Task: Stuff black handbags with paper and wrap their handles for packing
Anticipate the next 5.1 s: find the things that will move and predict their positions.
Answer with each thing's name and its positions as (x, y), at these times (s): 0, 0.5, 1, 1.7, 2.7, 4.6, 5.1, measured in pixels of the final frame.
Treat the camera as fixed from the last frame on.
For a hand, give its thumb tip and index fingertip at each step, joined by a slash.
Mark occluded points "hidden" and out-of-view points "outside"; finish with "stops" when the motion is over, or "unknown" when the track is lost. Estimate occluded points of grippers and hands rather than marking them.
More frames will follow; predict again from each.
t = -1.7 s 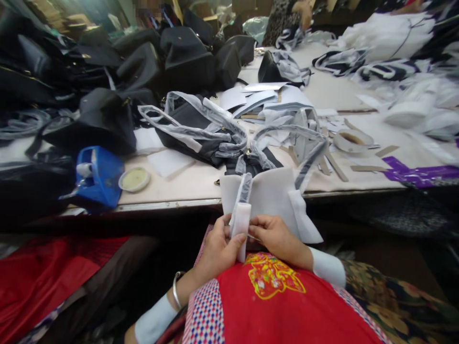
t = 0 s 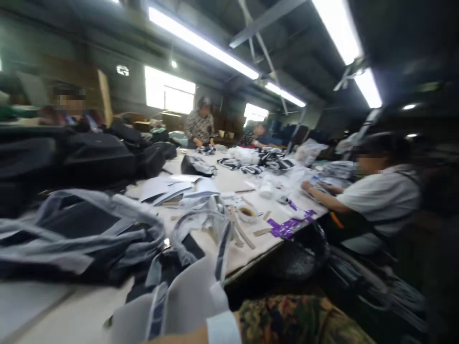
black handbag covered with white foam: hidden hidden (180, 313) (173, 322) (175, 328) hidden hidden

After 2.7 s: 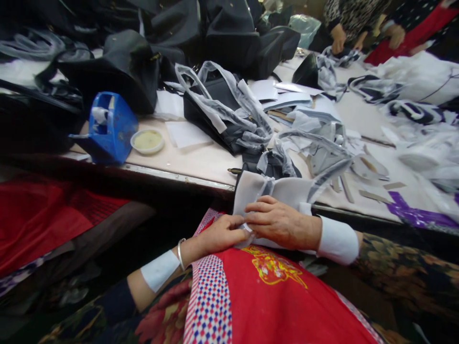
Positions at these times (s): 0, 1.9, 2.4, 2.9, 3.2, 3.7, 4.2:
black handbag covered with white foam: (274, 194) hidden hidden (273, 207) (278, 205) (276, 200) (275, 200)
coiled strap with white foam wrap: (247, 227) hidden hidden (257, 219) (260, 222) stops
right hand: (254, 236)/(252, 234) (304, 167)/(305, 174) unknown

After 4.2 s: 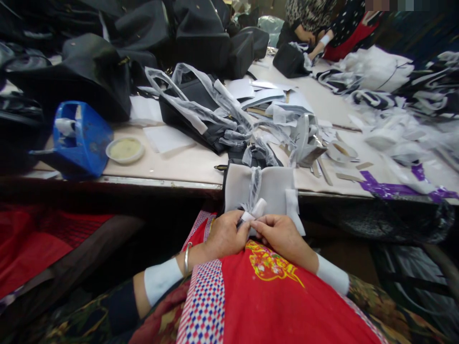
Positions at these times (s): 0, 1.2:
coiled strap with white foam wrap: (252, 214) (244, 209)
right hand: (251, 222)/(256, 234) (247, 215)/(249, 222)

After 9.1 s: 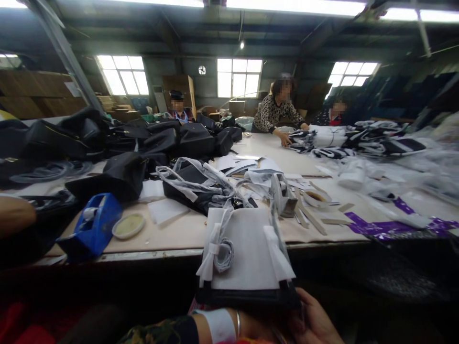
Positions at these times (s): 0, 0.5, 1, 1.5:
black handbag covered with white foam: (245, 253) (244, 250) (243, 247) (255, 273)
right hand: (284, 289)/(290, 298) (284, 280)/(283, 289) unknown

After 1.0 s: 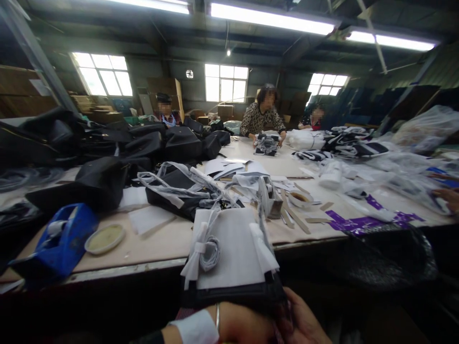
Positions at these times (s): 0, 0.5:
black handbag covered with white foam: (231, 253) (245, 280)
left hand: outside (222, 229)/(234, 241)

